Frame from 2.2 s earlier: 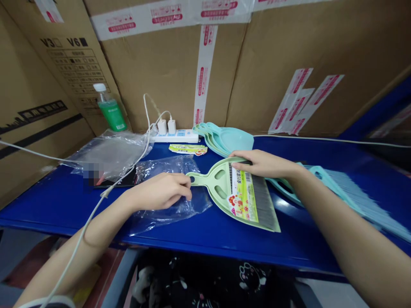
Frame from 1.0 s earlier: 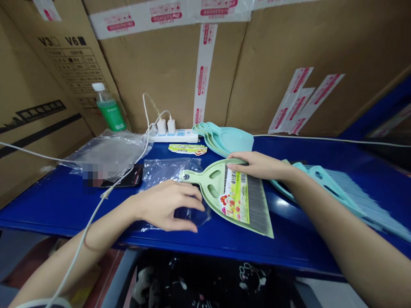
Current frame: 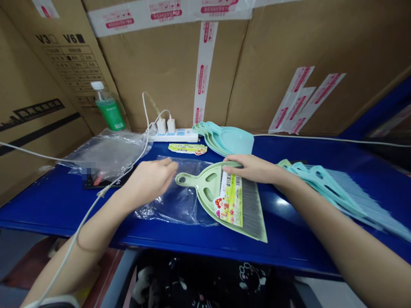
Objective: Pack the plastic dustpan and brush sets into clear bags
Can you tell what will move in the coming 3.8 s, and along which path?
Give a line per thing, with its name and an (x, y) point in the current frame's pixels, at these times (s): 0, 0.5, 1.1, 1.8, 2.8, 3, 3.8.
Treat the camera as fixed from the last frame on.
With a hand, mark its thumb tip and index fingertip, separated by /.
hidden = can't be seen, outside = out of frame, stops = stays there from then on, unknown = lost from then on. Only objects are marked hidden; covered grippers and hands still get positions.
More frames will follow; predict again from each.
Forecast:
light green dustpan and brush set: (222, 193) (222, 194) (217, 190) (210, 190) (198, 187) (196, 188) (186, 187)
clear plastic bag: (177, 195) (180, 193) (184, 192) (180, 191) (175, 189) (174, 189) (171, 187)
yellow printed label card: (231, 198) (233, 200) (228, 197) (218, 197) (207, 192) (205, 192) (193, 191)
left hand: (173, 174)/(172, 178) (153, 175)/(154, 178) (160, 174)/(164, 179) (166, 172)/(165, 178) (157, 171)/(157, 181) (156, 171)/(156, 180) (149, 174)/(150, 173)
right hand: (221, 168)/(223, 172) (221, 169)/(223, 173) (220, 167)/(225, 169) (214, 166)/(216, 166) (219, 158)/(211, 169) (220, 159)/(210, 164) (218, 177)/(202, 161)

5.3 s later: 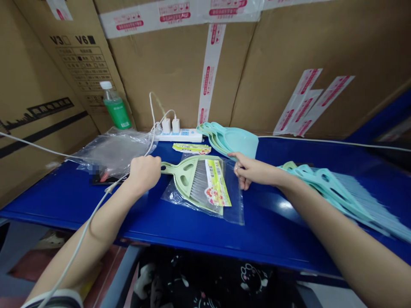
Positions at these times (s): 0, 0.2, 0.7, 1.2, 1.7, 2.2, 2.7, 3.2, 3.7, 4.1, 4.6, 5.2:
yellow printed label card: (216, 183) (217, 183) (213, 185) (212, 185) (211, 185) (211, 184) (211, 183) (211, 181) (207, 181) stops
right hand: (236, 175)/(224, 157) (236, 174)/(226, 161) (220, 182)/(230, 184) (218, 175)/(224, 183) (218, 174)/(224, 179) (217, 174)/(224, 180) (219, 171)/(214, 171) (216, 178)/(208, 177) (212, 183)/(205, 173) (212, 182)/(207, 171) (224, 170)/(220, 166) (228, 167)/(221, 160)

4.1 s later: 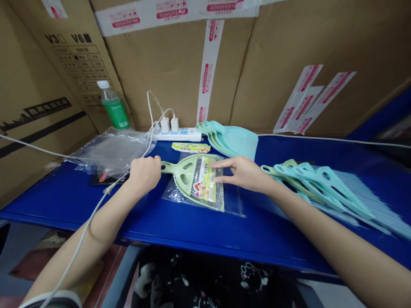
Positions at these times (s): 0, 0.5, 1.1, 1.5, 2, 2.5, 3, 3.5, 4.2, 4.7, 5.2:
light green dustpan and brush set: (196, 177) (195, 178) (195, 178) (194, 178) (193, 178) (200, 180) (202, 180) (203, 177) stops
clear plastic bag: (207, 184) (206, 185) (206, 185) (205, 185) (203, 185) (211, 191) (212, 193) (210, 191) (208, 188) stops
yellow printed label card: (205, 180) (205, 180) (205, 180) (205, 180) (203, 180) (207, 184) (209, 188) (208, 187) stops
left hand: (151, 165)/(153, 166) (151, 165)/(152, 166) (152, 164)/(153, 166) (151, 164)/(152, 166) (165, 162)/(167, 163) (197, 215)/(199, 206) (193, 205)/(196, 214) (186, 197)/(187, 210) (191, 198)/(190, 196) (189, 203)/(186, 205) (197, 199)/(195, 201)
right hand: (211, 181)/(206, 170) (223, 169)/(219, 165) (227, 166)/(220, 159) (226, 165)/(220, 161) (226, 163)/(223, 164) (237, 168)/(235, 173) (233, 171)/(231, 171) (230, 188)/(221, 162) (229, 202)/(221, 160) (230, 207)/(222, 161) (227, 200)/(219, 159)

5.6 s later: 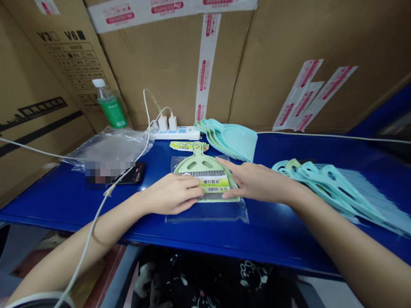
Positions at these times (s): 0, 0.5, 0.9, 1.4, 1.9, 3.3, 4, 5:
left hand: (197, 198)/(197, 199) (199, 196)/(199, 196) (198, 197)/(196, 201) (190, 195)/(193, 197) (184, 198)/(189, 205) (183, 220)/(192, 212) (176, 214)/(177, 217) (185, 184)/(182, 189)
right hand: (221, 194)/(212, 158) (223, 197)/(210, 159) (224, 197)/(210, 159) (225, 197)/(210, 159) (226, 201)/(209, 160) (226, 201)/(212, 163) (226, 202)/(212, 163) (227, 204)/(210, 167)

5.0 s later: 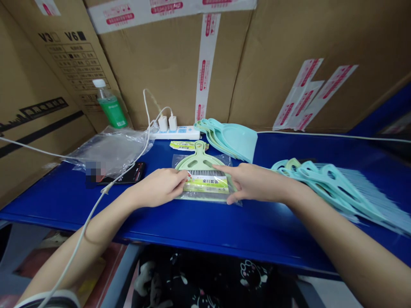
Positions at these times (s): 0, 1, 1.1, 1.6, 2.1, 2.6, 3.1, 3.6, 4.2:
left hand: (185, 183)/(181, 188) (179, 184)/(182, 187) (179, 184)/(182, 187) (185, 186)/(181, 190) (184, 184)/(180, 190) (184, 182)/(180, 190) (179, 183)/(182, 187) (174, 182)/(195, 187) (175, 185)/(203, 186)
right hand: (226, 203)/(210, 167) (215, 188)/(219, 191) (219, 192)/(224, 194) (224, 187)/(226, 191) (223, 184)/(225, 188) (221, 182)/(224, 188) (221, 183)/(222, 187) (229, 184)/(218, 182) (224, 182)/(216, 181)

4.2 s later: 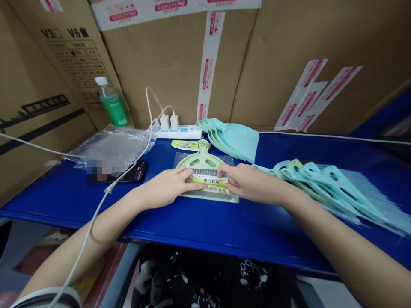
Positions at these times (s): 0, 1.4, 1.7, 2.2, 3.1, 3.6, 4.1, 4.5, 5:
left hand: (177, 184)/(205, 186) (179, 184)/(202, 185) (178, 182)/(198, 185) (182, 184)/(191, 187) (188, 186)/(199, 185) (185, 185)/(197, 187) (183, 185)/(194, 187) (183, 185)/(195, 187) (182, 183)/(185, 188)
right hand: (226, 182)/(218, 181) (228, 186)/(214, 192) (233, 184)/(219, 190) (225, 182)/(221, 190) (219, 187)/(208, 193) (219, 185)/(206, 190) (220, 186)/(202, 189) (219, 187)/(201, 189) (219, 187)/(204, 191)

